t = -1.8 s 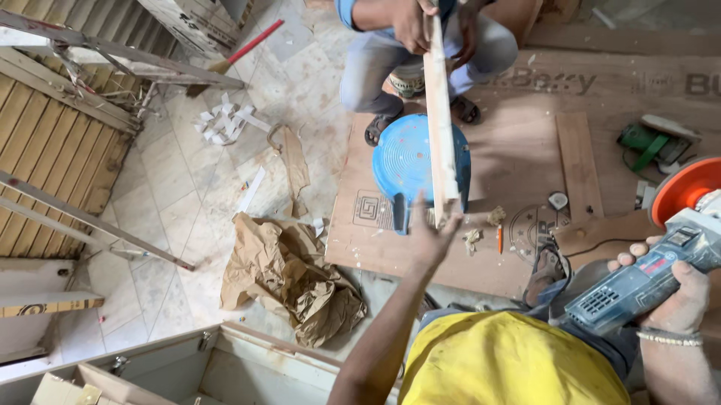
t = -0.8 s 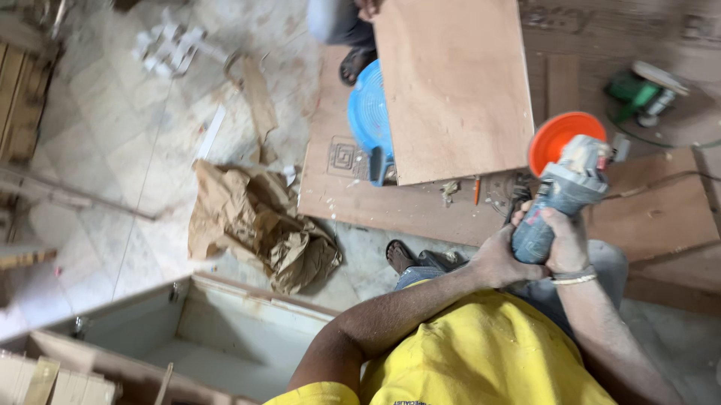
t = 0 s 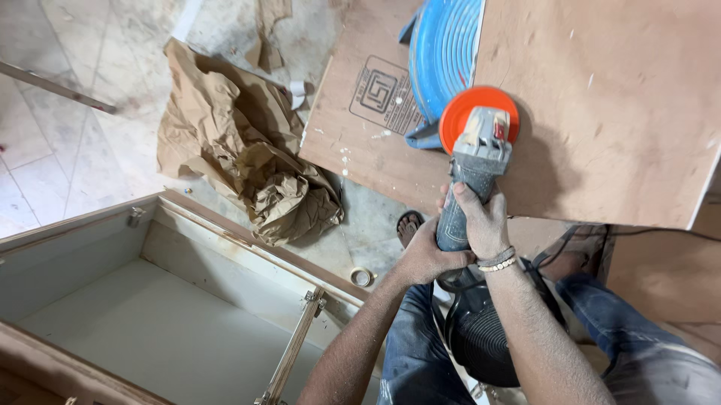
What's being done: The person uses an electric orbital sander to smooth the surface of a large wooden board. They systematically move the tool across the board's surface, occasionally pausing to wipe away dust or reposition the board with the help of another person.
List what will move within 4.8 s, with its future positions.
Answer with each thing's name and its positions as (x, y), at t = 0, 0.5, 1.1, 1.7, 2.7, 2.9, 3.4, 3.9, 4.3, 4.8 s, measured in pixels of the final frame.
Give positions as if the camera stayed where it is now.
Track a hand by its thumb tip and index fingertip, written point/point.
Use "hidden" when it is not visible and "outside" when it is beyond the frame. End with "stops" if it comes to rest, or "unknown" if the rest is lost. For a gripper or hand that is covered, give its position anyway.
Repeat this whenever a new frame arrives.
electric sander with orange disc: (474, 166) (466, 191) (483, 183) (474, 213) (476, 209) (481, 240) (484, 246) (488, 224) (491, 256) (549, 261)
left hand: (472, 260)/(464, 227) (471, 283)/(463, 249) (487, 278)/(474, 242) (487, 308)/(475, 274) (493, 310)/(480, 274) (498, 340)/(484, 300) (502, 346)/(489, 306) (504, 327)/(490, 289) (512, 352)/(499, 314) (553, 365)/(536, 318)
right hand: (459, 186)/(456, 178) (447, 213)/(449, 199) (468, 203)/(462, 196) (457, 240)/(458, 226) (462, 241)/(459, 227) (465, 272)/(463, 262) (469, 279)/(467, 271) (472, 258)/(470, 242) (476, 288)/(474, 275) (529, 290)/(525, 273)

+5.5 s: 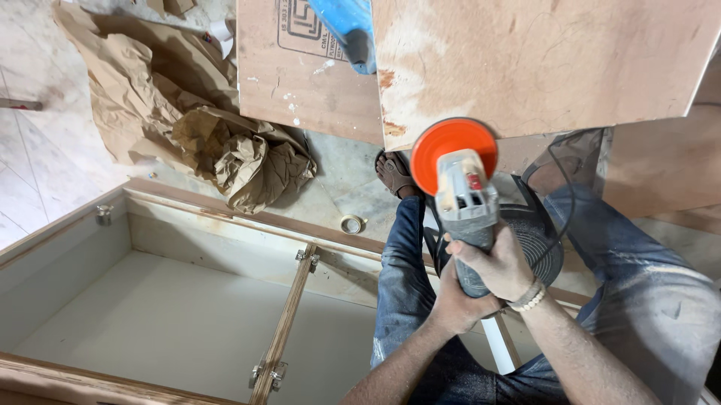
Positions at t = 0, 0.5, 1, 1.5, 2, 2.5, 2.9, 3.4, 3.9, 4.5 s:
electric sander with orange disc: (465, 205) (543, 187) (597, 178) (657, 188) (680, 206) (516, 187) (427, 162) (397, 149) (459, 139) (454, 157)
large plywood board: (535, 51) (535, 51) (535, 51) (535, 51) (439, 21) outside (433, 2) stops
left hand: (504, 299)/(492, 263) (559, 291)/(543, 250) (601, 285)/(580, 244) (623, 284)/(601, 229) (365, 115)/(373, 123) (235, 27)/(230, 26) (449, 256)/(439, 219) (467, 230)/(444, 193) (513, 237)/(492, 201) (511, 249)/(490, 210)
right hand: (452, 248)/(454, 225) (525, 226)/(522, 212) (579, 214)/(571, 198) (640, 222)/(634, 189) (656, 245)/(642, 214) (504, 232)/(497, 188) (414, 204)/(409, 177) (394, 188)/(391, 172) (448, 178)/(446, 161) (450, 197)/(447, 186)

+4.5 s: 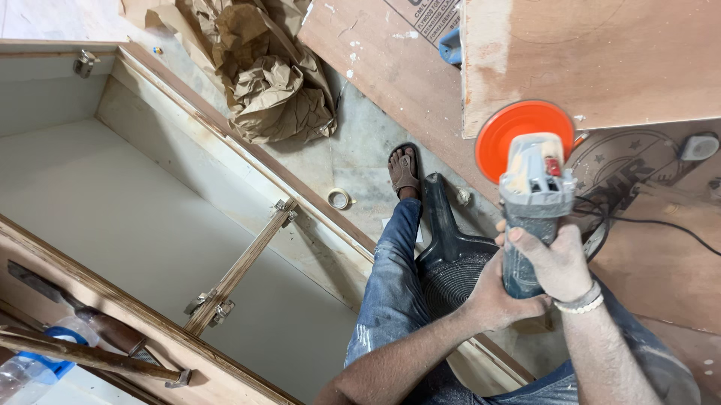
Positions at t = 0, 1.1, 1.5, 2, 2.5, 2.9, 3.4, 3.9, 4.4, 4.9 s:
electric sander with orange disc: (534, 197) (514, 206) (558, 204) (593, 206) (619, 207) (662, 213) (707, 236) (672, 234) (478, 190) (482, 187)
left hand: (549, 304)/(539, 260) (532, 311)/(522, 261) (559, 313)/(550, 270) (586, 319)/(574, 274) (607, 320)/(595, 273) (622, 318)/(600, 257) (506, 197)/(504, 132) (433, 175)/(424, 115) (485, 299)/(480, 257) (490, 291)/(483, 253)
right hand: (513, 232)/(510, 220) (495, 242)/(492, 229) (534, 238)/(531, 222) (566, 240)/(566, 219) (593, 239)/(593, 218) (637, 243)/(631, 216) (687, 261)/(670, 234) (658, 262)/(645, 237) (451, 233)/(454, 216) (460, 226)/(464, 211)

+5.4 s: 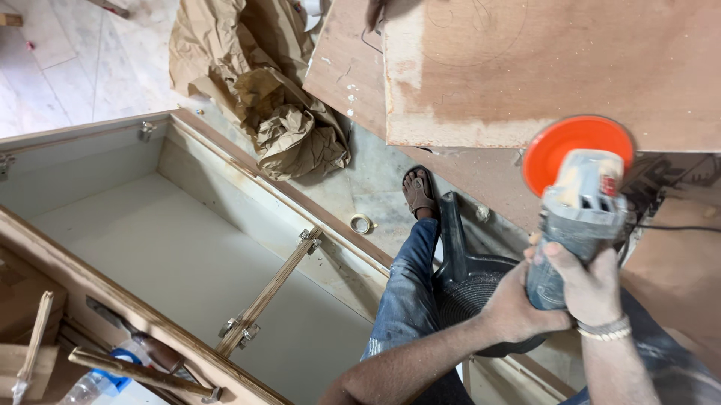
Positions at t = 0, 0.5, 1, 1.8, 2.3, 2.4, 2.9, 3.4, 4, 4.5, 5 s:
electric sander with orange disc: (579, 210) (635, 212) (519, 211) (618, 222) (652, 218) (663, 219) (689, 225) outside (655, 239) (585, 240) (611, 264)
left hand: (571, 322)/(555, 278) (596, 340)/(576, 277) (554, 318)/(544, 279) (631, 335)/(618, 293) (661, 333)/(642, 290) (669, 334)/(650, 289) (689, 338)/(667, 297) (710, 351)/(685, 304) (631, 347)/(625, 301) (583, 340)/(576, 302) (592, 365)/(589, 319)
right hand: (548, 246)/(549, 225) (600, 246)/(596, 232) (503, 252)/(507, 231) (599, 256)/(593, 241) (632, 250)/(629, 231) (641, 251)/(635, 233) (665, 255)/(658, 238) (694, 267)/(690, 247) (637, 272)/(633, 253) (570, 271)/(572, 254) (590, 292)/(589, 276)

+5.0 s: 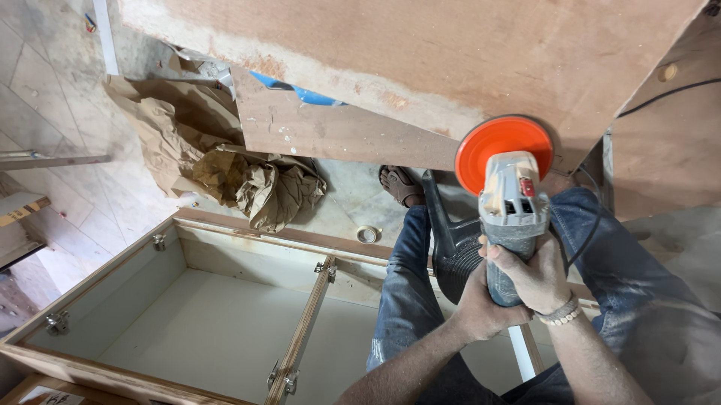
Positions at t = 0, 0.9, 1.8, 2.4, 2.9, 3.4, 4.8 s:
electric sander with orange disc: (511, 209) (444, 184) (588, 222) (640, 243) (447, 242) (356, 225) (389, 229)
large plywood board: (422, 43) (422, 43) (422, 43) (450, 54) (410, 84) stops
left hand: (532, 316)/(521, 268) (482, 288)/(478, 258) (588, 331)/(575, 285) (423, 144)/(426, 144) (298, 218)/(320, 203) (399, 316)/(391, 272) (434, 317)/(423, 275)
right hand: (493, 250)/(494, 230) (431, 227)/(439, 197) (561, 258)/(559, 237) (615, 280)/(613, 243) (431, 286)/(434, 244) (341, 267)/(346, 248) (380, 269)/(387, 256)

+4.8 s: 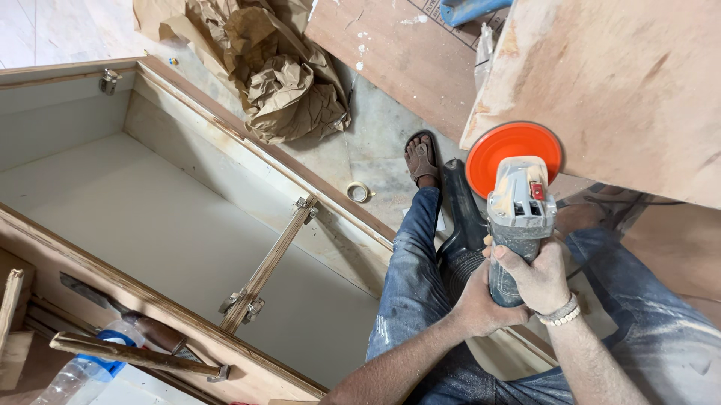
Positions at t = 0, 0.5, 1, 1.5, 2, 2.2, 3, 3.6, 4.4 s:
electric sander with orange disc: (518, 214) (561, 223) (600, 242) (641, 251) (478, 217) (537, 231) (630, 267) outside (613, 237)
left hand: (530, 316)/(521, 271) (555, 328)/(546, 284) (577, 345)/(571, 294) (581, 349)/(579, 297) (492, 317)/(495, 286) (531, 325)/(535, 296) (599, 360)/(595, 316) (595, 229)/(581, 204) (418, 135)/(422, 132)
right hand: (495, 248)/(496, 237) (533, 256)/(533, 241) (572, 269)/(569, 254) (612, 273)/(608, 256) (467, 252)/(481, 222) (518, 263)/(523, 243) (606, 290)/(607, 274) outside/(715, 306) (583, 267)/(584, 231)

